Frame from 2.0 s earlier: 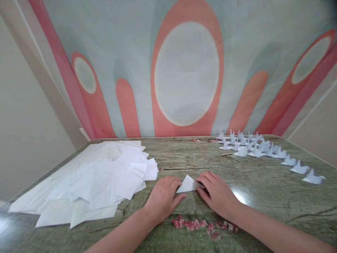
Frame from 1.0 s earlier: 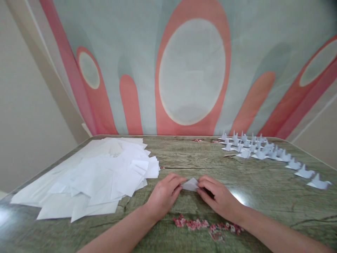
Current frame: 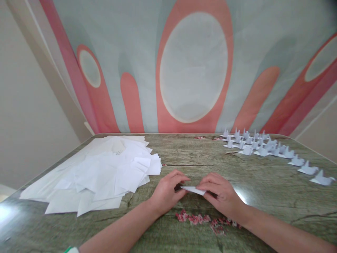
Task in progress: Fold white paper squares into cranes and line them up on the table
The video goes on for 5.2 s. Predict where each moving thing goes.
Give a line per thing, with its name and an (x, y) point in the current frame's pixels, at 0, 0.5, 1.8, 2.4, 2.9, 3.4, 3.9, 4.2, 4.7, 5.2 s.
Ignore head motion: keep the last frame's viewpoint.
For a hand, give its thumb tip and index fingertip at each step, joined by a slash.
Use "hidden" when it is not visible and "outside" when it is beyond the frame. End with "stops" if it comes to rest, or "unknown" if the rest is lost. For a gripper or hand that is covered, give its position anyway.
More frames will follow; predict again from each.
folded white paper square: (194, 190) (194, 187) (197, 184) (197, 181) (191, 181) (191, 180) (191, 180) stops
left hand: (185, 190)/(191, 183) (184, 185)/(188, 186) (190, 192)/(195, 189) (191, 191)/(193, 190) (189, 192)/(191, 193) (189, 189)/(191, 189) (186, 183)/(189, 185) (186, 181)/(188, 179) (195, 196)/(197, 186) (203, 210)/(198, 185)
right hand: (202, 190)/(196, 191) (203, 188)/(197, 189) (204, 176)/(203, 180) (204, 175)/(203, 178) (203, 197)/(193, 189) (200, 191)/(192, 188) (200, 184)/(197, 189) (200, 180)/(201, 186) (199, 178)/(199, 182) (199, 178)/(198, 177)

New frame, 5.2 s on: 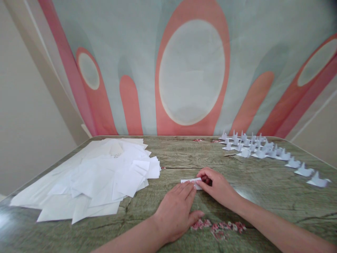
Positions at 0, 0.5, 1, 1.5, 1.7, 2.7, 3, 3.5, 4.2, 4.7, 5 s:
right hand: (199, 181)/(198, 180) (199, 182)/(196, 183) (199, 181)/(196, 182) (199, 182)/(197, 183) (199, 182)/(197, 183) (199, 181)/(197, 182) (199, 180)/(197, 183) (201, 186)/(195, 185) (202, 193)/(190, 187) (201, 197)/(191, 187) (202, 200)/(192, 188)

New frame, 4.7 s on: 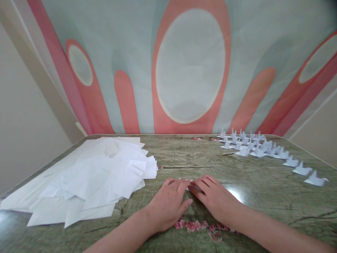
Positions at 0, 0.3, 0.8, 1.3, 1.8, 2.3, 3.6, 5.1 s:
left hand: (191, 201)/(193, 187) (192, 203)/(195, 188) (194, 205)/(196, 188) (196, 209)/(196, 189) (196, 210)/(197, 192) (190, 203)/(189, 192) (185, 202)/(183, 195) (179, 190)/(181, 191)
right hand: (198, 197)/(188, 188) (199, 201)/(189, 189) (199, 203)/(190, 189) (201, 201)/(194, 189) (205, 199)/(202, 195) (207, 200)/(203, 196) (205, 190)/(199, 190) (194, 204)/(193, 192)

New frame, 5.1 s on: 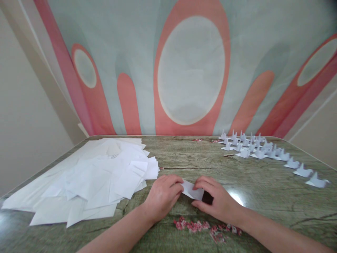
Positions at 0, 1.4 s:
left hand: (181, 191)/(183, 192) (183, 197)/(184, 197)
right hand: (196, 205)/(194, 193) (203, 190)/(194, 191)

